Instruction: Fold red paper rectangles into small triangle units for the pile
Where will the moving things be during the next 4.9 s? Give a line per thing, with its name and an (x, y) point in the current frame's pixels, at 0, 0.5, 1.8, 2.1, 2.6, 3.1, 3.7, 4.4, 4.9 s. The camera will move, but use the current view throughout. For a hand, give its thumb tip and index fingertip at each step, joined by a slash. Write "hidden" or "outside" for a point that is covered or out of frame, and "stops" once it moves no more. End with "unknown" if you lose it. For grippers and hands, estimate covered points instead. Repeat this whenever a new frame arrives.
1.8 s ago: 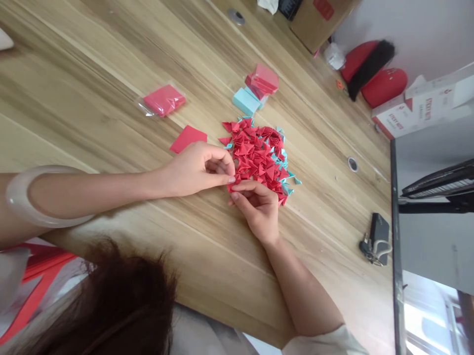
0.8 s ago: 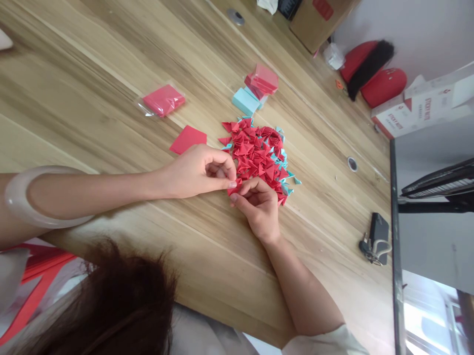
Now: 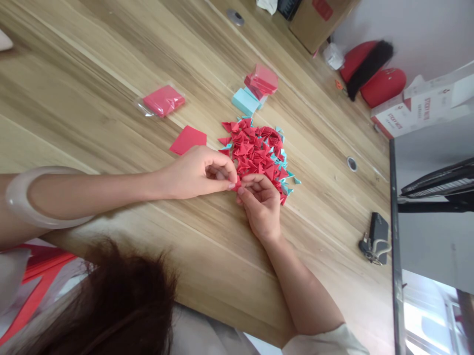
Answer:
left hand: (236, 186)/(233, 188) (236, 188)/(231, 190) (242, 188)/(231, 181) (238, 188)/(229, 178) (236, 188)/(229, 180) (236, 184)/(228, 176) (238, 189)/(231, 181) (235, 196)/(231, 192) (230, 196)/(231, 198)
right hand: (236, 187)/(242, 182) (237, 184)/(239, 192) (234, 195)/(232, 197) (241, 186)/(235, 196) (233, 188)/(233, 197) (233, 189)/(234, 193) (234, 190)/(236, 197) (237, 187)/(240, 194) (232, 193)/(239, 199)

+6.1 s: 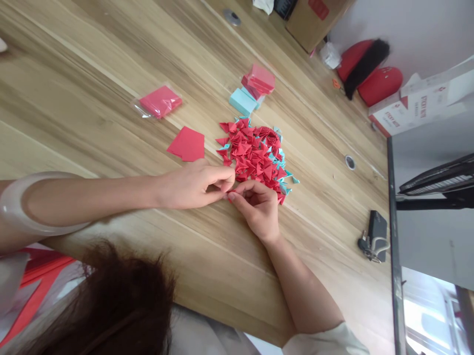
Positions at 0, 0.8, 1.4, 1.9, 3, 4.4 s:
small folded red paper triangle: (230, 191) (237, 185) (237, 187) (233, 189) (237, 183) (237, 185)
left hand: (222, 192)/(215, 194) (240, 184)/(238, 175) (236, 188)/(235, 186) (232, 191)/(225, 192) (236, 185)/(228, 178) (229, 180)/(213, 187)
right hand: (224, 194)/(233, 197) (228, 189)/(232, 195) (240, 185)/(239, 189) (235, 188)/(234, 194) (230, 189)/(238, 187) (236, 189)/(241, 191)

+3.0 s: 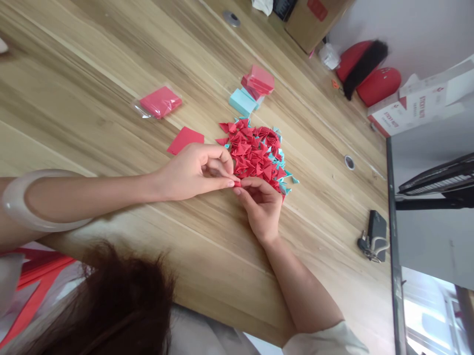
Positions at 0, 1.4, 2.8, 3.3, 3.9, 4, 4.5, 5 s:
left hand: (236, 185)/(228, 178) (229, 180)/(212, 187) (224, 181)/(220, 188) (225, 180)/(222, 187) (220, 175)/(223, 183) (219, 173)/(223, 183) (232, 185)/(227, 194) (230, 177)/(228, 187)
right hand: (230, 189)/(238, 187) (236, 189)/(240, 191) (234, 186)/(238, 188) (237, 183)/(239, 187) (245, 178)/(246, 174) (244, 179)/(244, 176) (226, 194)/(232, 179) (227, 191)/(234, 189)

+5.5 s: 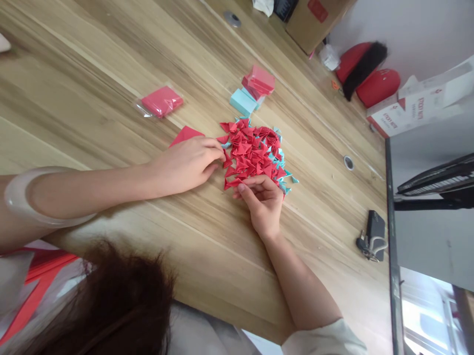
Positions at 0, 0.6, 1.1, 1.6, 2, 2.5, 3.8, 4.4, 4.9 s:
red paper rectangle: hidden hidden hidden hidden hidden hidden (222, 192) (239, 181) (244, 175)
thin stack of loose red paper sheets: (186, 134) hidden hidden hidden hidden (202, 159) (204, 195) (213, 168) (199, 152)
left hand: (217, 163)/(220, 166) (209, 150)/(207, 147) (207, 148)/(213, 145) (199, 151)/(221, 141) (200, 152)/(224, 140) (196, 144)/(222, 142) (239, 191)/(224, 189) (236, 177)/(228, 177) (218, 149)/(219, 156)
right hand: (237, 183)/(243, 187) (258, 177)/(271, 159) (257, 176)/(267, 161) (261, 175)/(268, 161) (268, 174)/(268, 161) (268, 174)/(269, 163) (220, 199)/(230, 195) (244, 183)/(246, 185) (254, 179)/(256, 182)

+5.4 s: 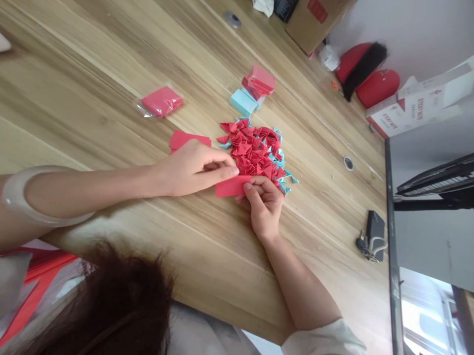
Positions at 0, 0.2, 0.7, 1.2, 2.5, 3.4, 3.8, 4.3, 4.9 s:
red paper rectangle: (233, 186) (228, 188) (231, 180) (233, 174) (231, 184) (232, 184) (232, 182) (233, 185) (237, 183)
right hand: (244, 180)/(244, 187) (253, 176)/(240, 187) (270, 176)/(241, 173) (251, 180)/(248, 171) (229, 191)/(226, 197) (234, 187)/(231, 189) (226, 192)/(229, 188) (224, 191)/(225, 190) (229, 188)/(229, 187)

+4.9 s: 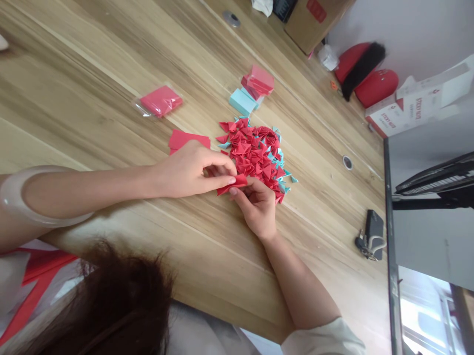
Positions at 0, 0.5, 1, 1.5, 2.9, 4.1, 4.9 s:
left hand: (233, 180)/(233, 181) (234, 183)/(232, 185) (232, 183)/(232, 184) (231, 183)/(228, 186) (226, 185)/(221, 188) stops
right hand: (228, 187)/(229, 186) (229, 187)/(229, 186) (227, 188)/(228, 190) (225, 189)/(227, 191) stops

